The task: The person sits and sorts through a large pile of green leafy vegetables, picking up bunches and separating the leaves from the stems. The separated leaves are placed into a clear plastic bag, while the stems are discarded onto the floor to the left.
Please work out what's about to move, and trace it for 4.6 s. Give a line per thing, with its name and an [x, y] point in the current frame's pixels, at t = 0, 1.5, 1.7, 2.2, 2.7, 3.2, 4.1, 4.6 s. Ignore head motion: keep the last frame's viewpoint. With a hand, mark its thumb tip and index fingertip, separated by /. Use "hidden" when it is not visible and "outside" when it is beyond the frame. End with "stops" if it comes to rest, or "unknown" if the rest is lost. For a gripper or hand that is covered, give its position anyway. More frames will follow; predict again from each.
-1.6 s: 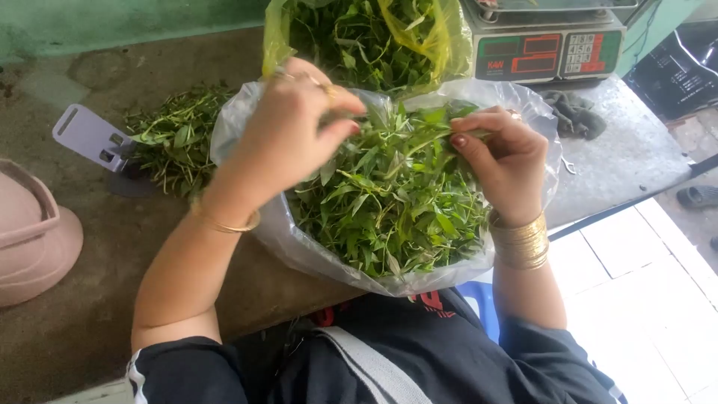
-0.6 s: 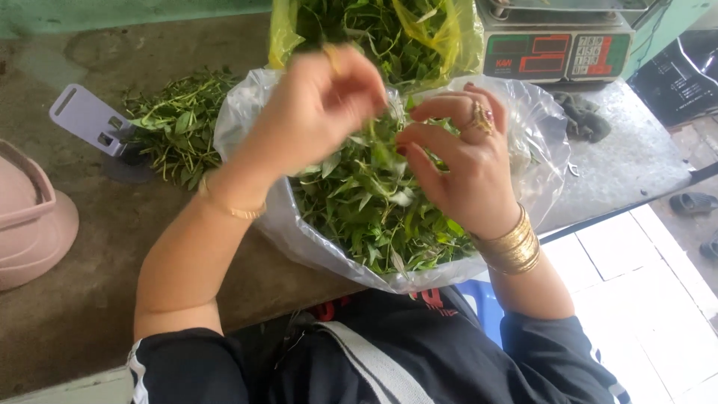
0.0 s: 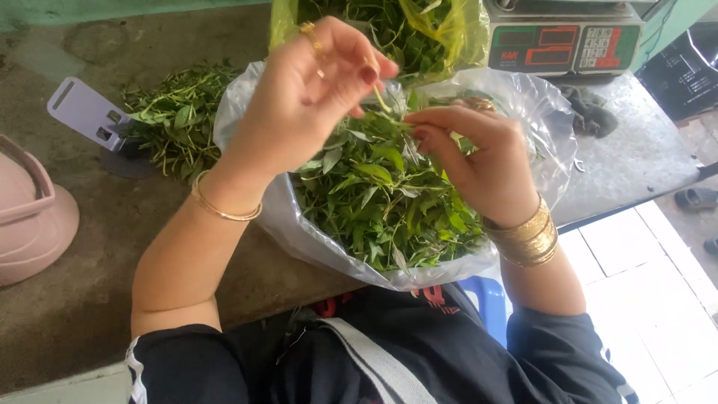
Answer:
yellow plastic bag of greens: [379, 36] [379, 36] [379, 36] [379, 36] [379, 36] [379, 36] outside outside
leafy green sprig: hidden [420, 181] [414, 162] [409, 134] [375, 104] hidden hidden hidden
left hand: [376, 76]/[376, 73] [249, 53]/[241, 37] [399, 149]/[400, 151] [403, 134]/[409, 135] [355, 79]/[360, 86] [231, 37]/[208, 22] [361, 28]/[369, 37] [317, 95]/[332, 102]
right hand: [419, 129]/[411, 118] [441, 184]/[439, 189] [436, 167]/[432, 161] [426, 136]/[423, 133] [406, 114]/[405, 92] [368, 216]/[344, 157] [381, 140]/[372, 84] [403, 13]/[384, 10]

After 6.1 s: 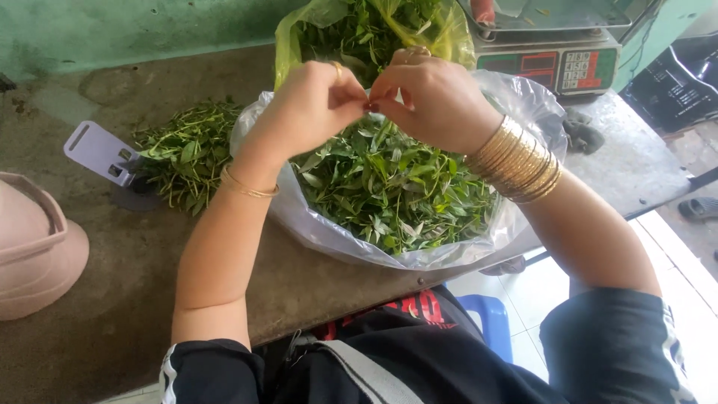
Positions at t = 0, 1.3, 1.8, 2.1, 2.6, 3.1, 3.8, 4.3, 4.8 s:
leafy green sprig: [371, 109] [369, 90] hidden hidden hidden hidden hidden hidden hidden
leafy green sprig: hidden hidden hidden [416, 130] [387, 120] [228, 110] hidden hidden hidden
leafy green sprig: hidden hidden hidden hidden hidden hidden [420, 153] [402, 129] hidden
left hand: [367, 109]/[367, 106] [359, 62]/[363, 70] [348, 94]/[366, 101] [403, 119]/[402, 123] [379, 109]/[378, 114] [208, 99]/[194, 109] [391, 145]/[395, 142] [400, 132]/[395, 136] [177, 90]/[163, 107]
right hand: [375, 98]/[375, 101] [378, 93]/[378, 104] [454, 167]/[437, 159] [427, 118]/[427, 117] [388, 99]/[384, 104] [452, 103]/[437, 108] [442, 161]/[435, 164] [401, 159]/[401, 154] [400, 66]/[381, 63]

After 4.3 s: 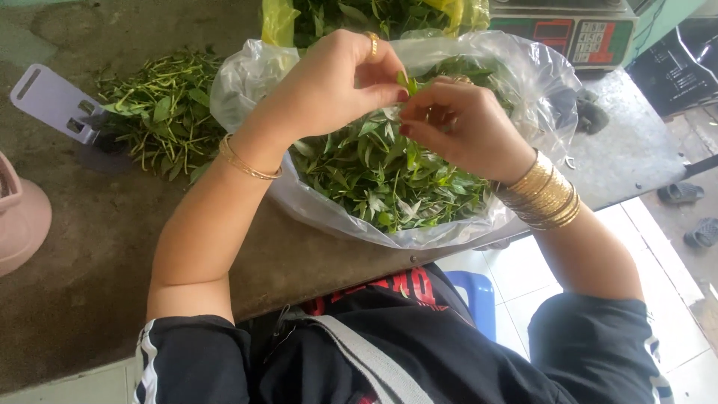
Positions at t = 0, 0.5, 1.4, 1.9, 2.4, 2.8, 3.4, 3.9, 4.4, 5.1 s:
handful of leafy greens: hidden hidden outside outside [395, 102] [431, 115] hidden hidden hidden hidden
leafy green sprig: hidden hidden hidden hidden hidden hidden [417, 99] [411, 102] [411, 94] [422, 83]
left hand: [407, 93]/[401, 96] [146, 28]/[129, 48] outside [228, 4]/outside [315, 59]/[313, 63] [400, 117]/[402, 110] [404, 108]/[412, 106] [391, 111]/[399, 112] [411, 92]/[409, 95] [416, 72]/[411, 76]
right hand: [404, 124]/[405, 119] [410, 15]/[388, 10] outside outside [421, 140]/[398, 119] [410, 185]/[394, 168] [398, 121]/[408, 79] [456, 94]/[452, 76] [412, 104]/[408, 92] [443, 73]/[434, 77]

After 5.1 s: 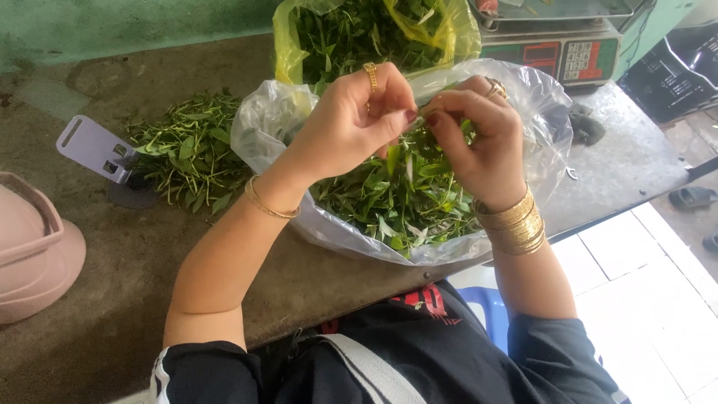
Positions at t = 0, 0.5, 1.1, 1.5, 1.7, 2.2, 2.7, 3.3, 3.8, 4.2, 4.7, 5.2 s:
leafy green sprig: hidden hidden [439, 133] [428, 132] [427, 132] [416, 135] [377, 103] hidden hidden hidden hidden hidden
leafy green sprig: hidden hidden hidden hidden hidden hidden hidden hidden hidden [347, 141] [372, 130] [383, 118]
left hand: [411, 113]/[406, 118] [199, 74]/[212, 87] [369, 110]/[374, 116] [384, 121]/[389, 121] [398, 124]/[396, 129] [401, 128]/[406, 133] [384, 82]/[382, 87] [334, 57]/[346, 65] [326, 138]/[320, 151] [321, 155]/[313, 162] [366, 134]/[360, 138] [385, 111]/[377, 117]
right hand: [436, 111]/[428, 114] [477, 118]/[469, 90] [454, 141]/[446, 136] [429, 160]/[428, 152] [447, 146]/[440, 142] [427, 145]/[425, 144] [430, 152]/[421, 148] [397, 159]/[397, 159] [414, 159]/[404, 146] [415, 151]/[399, 142] [385, 131]/[379, 123] [388, 141]/[393, 108]

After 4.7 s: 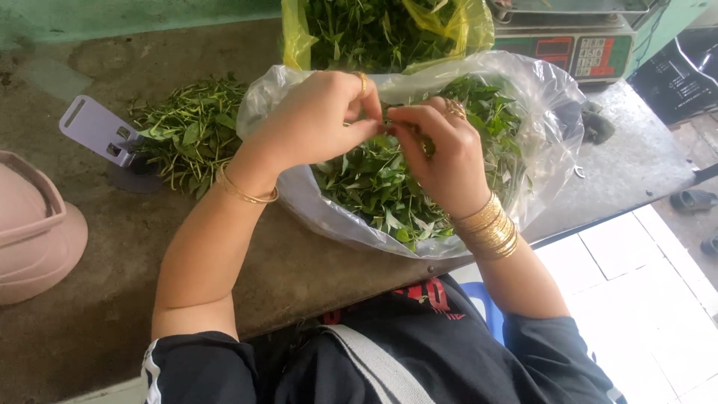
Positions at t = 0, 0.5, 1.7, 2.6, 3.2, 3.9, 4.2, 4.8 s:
leafy green sprig: [385, 121] [397, 109] hidden hidden hidden hidden hidden hidden
leafy green sprig: hidden hidden hidden outside [405, 82] [392, 96] [377, 109] [407, 85]
left hand: [378, 125]/[372, 129] [399, 102]/[390, 108] [194, 65]/[180, 52] [227, 60]/[219, 43] [389, 85]/[390, 73] [373, 88]/[366, 115] [377, 87]/[382, 105] [398, 90]/[403, 63]
right hand: [398, 123]/[392, 114] [401, 133]/[407, 99] [395, 4]/[393, 12] outside [433, 81]/[422, 79] [451, 94]/[456, 113] [447, 119]/[426, 85] [411, 87]/[390, 83]

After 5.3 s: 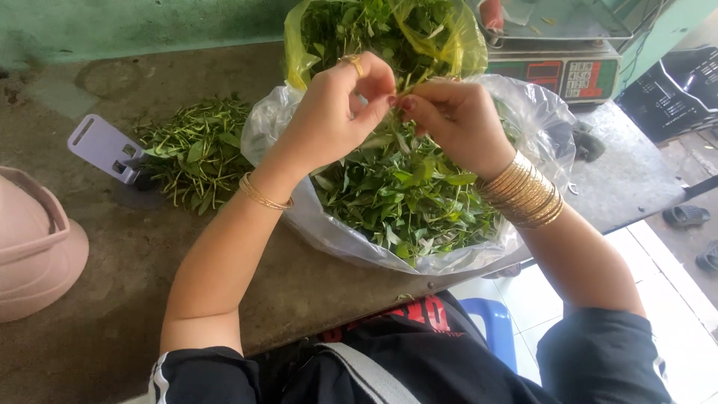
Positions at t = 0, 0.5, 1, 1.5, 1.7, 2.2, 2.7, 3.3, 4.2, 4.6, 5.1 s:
leafy green sprig: [399, 103] [405, 104] [387, 121] [394, 109] [388, 103] [331, 73] hidden hidden hidden hidden hidden
leafy green sprig: hidden hidden hidden hidden hidden hidden hidden [407, 129] [395, 130] [366, 149] [401, 115]
left hand: [391, 99]/[392, 95] [407, 119]/[402, 104] [399, 112]/[400, 110] [393, 97]/[395, 93] [397, 95]/[393, 91] [349, 85]/[358, 89] [205, 105]/[195, 117] [394, 121]/[396, 112] [373, 129]/[379, 121] [376, 129]/[381, 133] [399, 110]/[391, 110]
right hand: [404, 105]/[400, 111] [409, 110]/[398, 111] [400, 126]/[393, 122] [418, 111]/[408, 118] [397, 115]/[394, 115] [432, 71]/[419, 81] [428, 119]/[416, 125] [414, 137]/[414, 132] [427, 131]/[422, 141] [438, 106]/[425, 124] [399, 115]/[402, 118]

